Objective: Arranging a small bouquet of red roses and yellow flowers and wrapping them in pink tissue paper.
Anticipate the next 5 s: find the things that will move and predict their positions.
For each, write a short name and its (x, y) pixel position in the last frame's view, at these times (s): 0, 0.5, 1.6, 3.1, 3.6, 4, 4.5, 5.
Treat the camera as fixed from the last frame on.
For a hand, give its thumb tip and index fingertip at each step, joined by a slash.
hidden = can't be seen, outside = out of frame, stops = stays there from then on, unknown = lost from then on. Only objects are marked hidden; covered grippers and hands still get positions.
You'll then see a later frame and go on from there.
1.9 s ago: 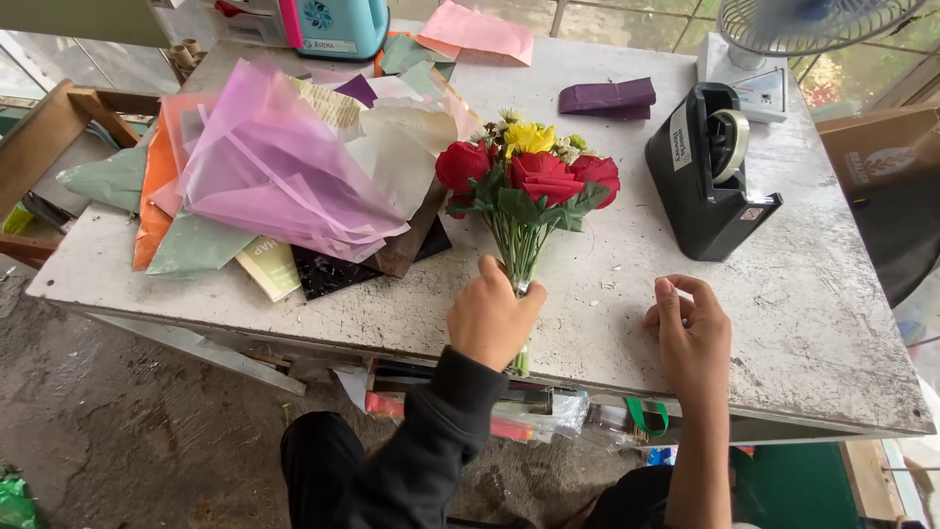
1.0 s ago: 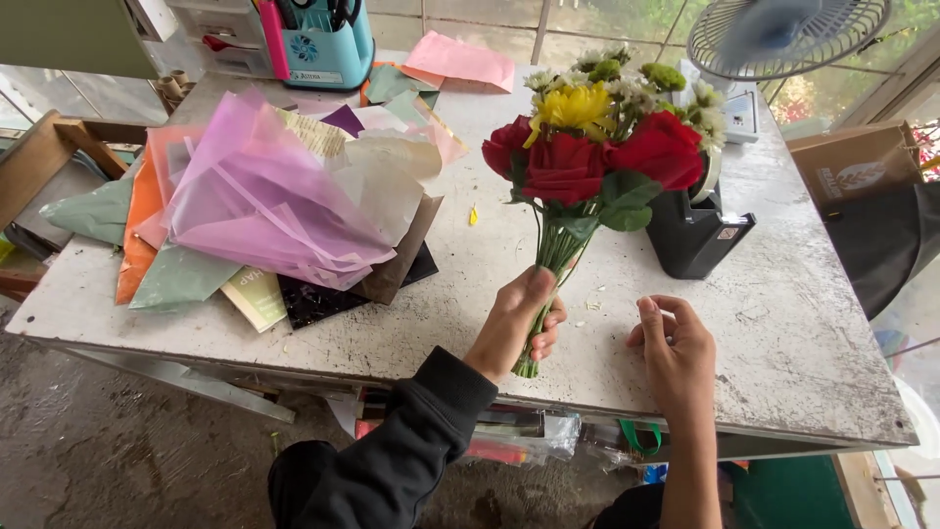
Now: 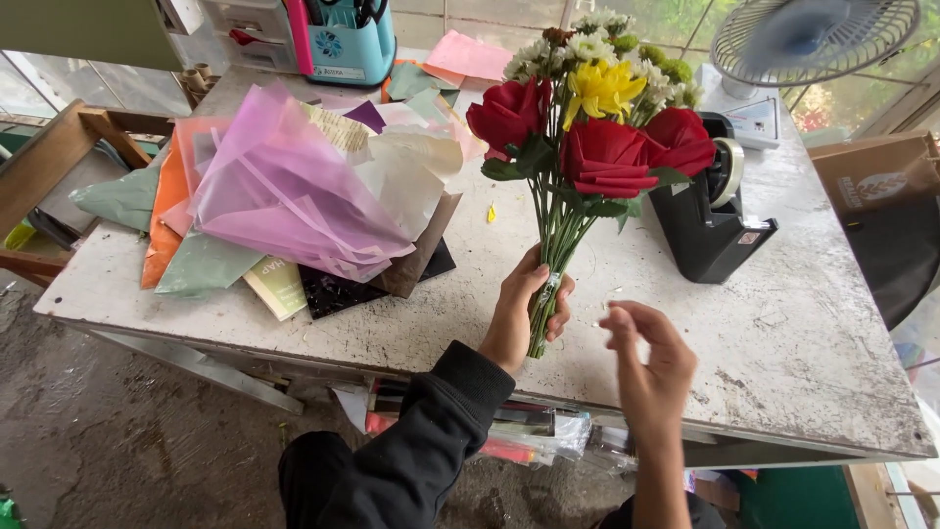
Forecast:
bouquet of red roses with yellow and white flowers: (579, 179) (580, 182) (615, 184) (610, 195) (594, 198) (597, 191) (604, 203) (583, 203)
left hand: (549, 266)/(569, 262) (534, 268)/(560, 237) (561, 274)/(564, 240) (569, 280)/(589, 307) (553, 271)/(570, 314) (534, 276)/(568, 317) (578, 254)/(576, 215) (557, 250)/(556, 216)
right hand: (616, 316)/(608, 310) (554, 293)/(564, 279) (574, 293)/(565, 301) (591, 289)/(586, 261) (584, 255)/(573, 260) (570, 265)/(572, 250) (577, 265)/(579, 266) (560, 269)/(606, 243)

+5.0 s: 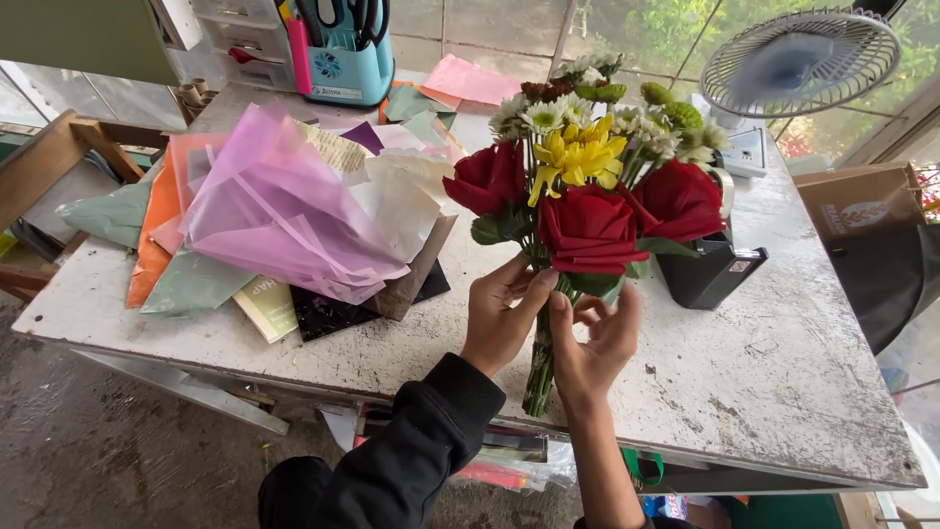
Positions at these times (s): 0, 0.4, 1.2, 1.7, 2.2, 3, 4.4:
bouquet of red roses with yellow and white flowers: (579, 229) (575, 219) (579, 223) (582, 225) (575, 228) (577, 282) (591, 280)
left hand: (552, 275)/(551, 240) (551, 270)/(554, 236) (551, 275)/(549, 229) (551, 275)/(550, 231) (549, 275)/(555, 244) (549, 320)/(561, 308) (562, 332)/(565, 291)
right hand: (555, 294)/(601, 269) (589, 287)/(585, 279) (580, 272)/(583, 272) (586, 276)/(588, 287) (645, 340)/(660, 357) (651, 354)/(644, 355) (566, 509)/outside

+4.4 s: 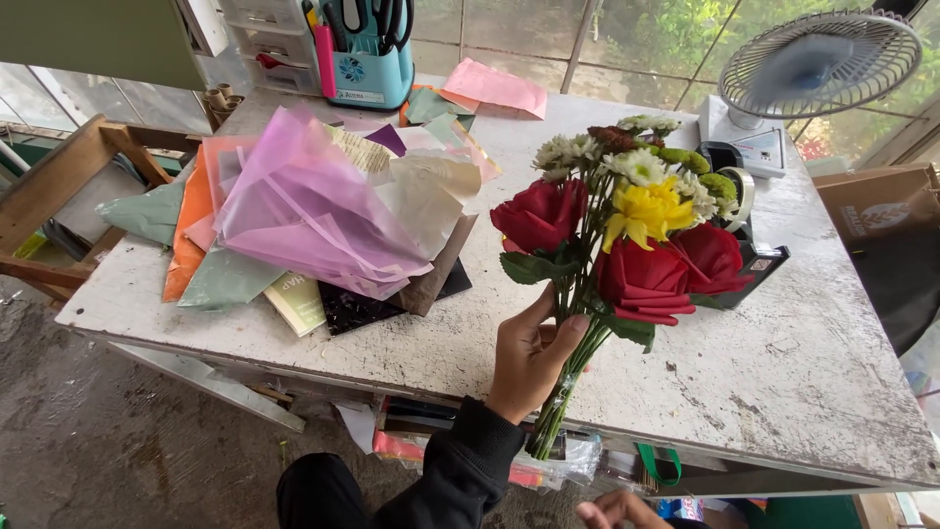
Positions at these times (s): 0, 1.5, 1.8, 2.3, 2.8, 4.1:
small yellow petal: hidden hidden hidden hidden (637, 218) (658, 453)
right hand: (583, 501)/(599, 527) (604, 270)/(604, 235) (615, 243)/(637, 223) (614, 223)/(651, 214) (642, 199)/(653, 205) (655, 467)/(657, 439)

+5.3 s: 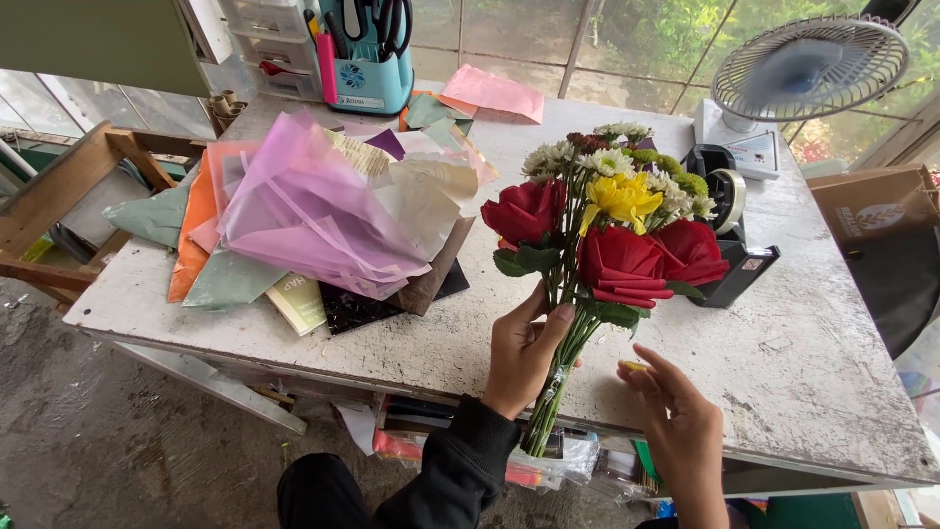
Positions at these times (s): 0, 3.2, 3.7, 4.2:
bouquet of red roses with yellow and white flowers: (593, 272) (713, 403) (523, 382) (662, 281)
small yellow petal: (633, 366) (479, 517) hidden hidden
left hand: (569, 312)/(576, 285) outside/(550, 519) unknown
right hand: (635, 381)/(636, 349) (635, 489)/(657, 481) (674, 439)/(654, 390) (622, 390)/(588, 390)

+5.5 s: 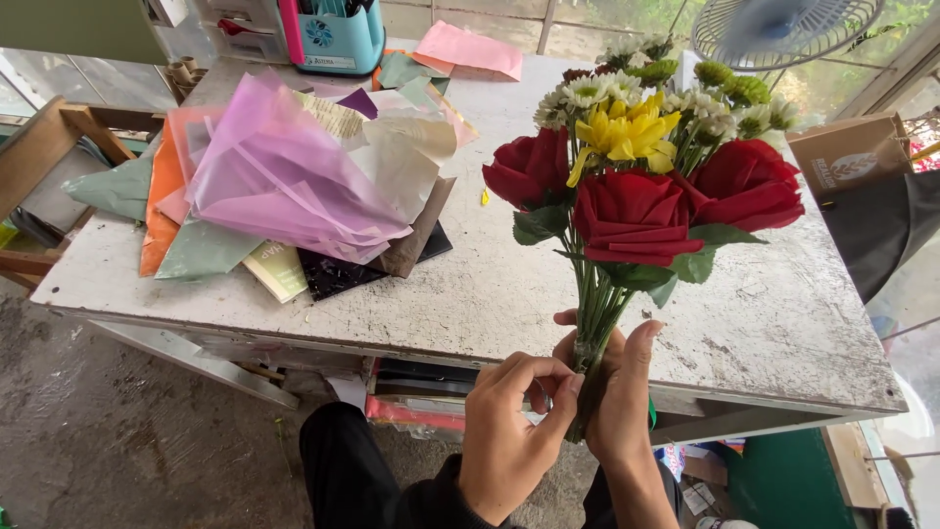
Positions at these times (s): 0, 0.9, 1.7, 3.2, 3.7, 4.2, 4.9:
bouquet of red roses with yellow and white flowers: (629, 228) (618, 236) (609, 237) (571, 213) stops
right hand: (658, 325)/(554, 322) (643, 330)/(550, 351) (637, 331)/(545, 358) (567, 259)/(598, 259) unknown

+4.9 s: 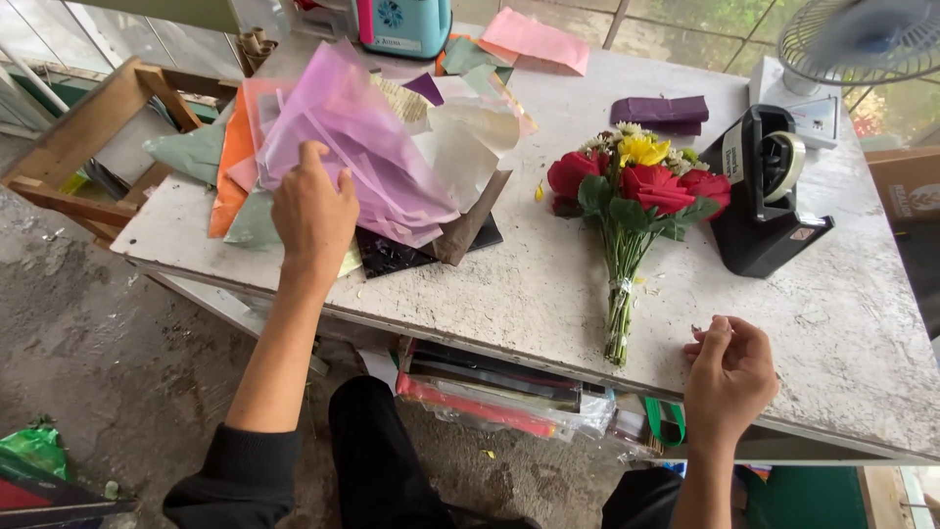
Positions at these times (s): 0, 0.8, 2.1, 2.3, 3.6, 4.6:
folded translucent pink wrapping sheet: (355, 150) (356, 147) (484, 285) (481, 293) (460, 336) (476, 348)
left hand: (343, 177)/(327, 158) (354, 182)/(273, 146) (441, 321)/(429, 297) (458, 328)/(425, 297) (428, 399)/(389, 329) (504, 438)/(497, 369)
right hand: (721, 320)/(715, 323) (712, 320)/(709, 323) (701, 322)/(699, 325) (702, 322)/(699, 325) (574, 440)/(563, 429) (616, 458)/(598, 448)

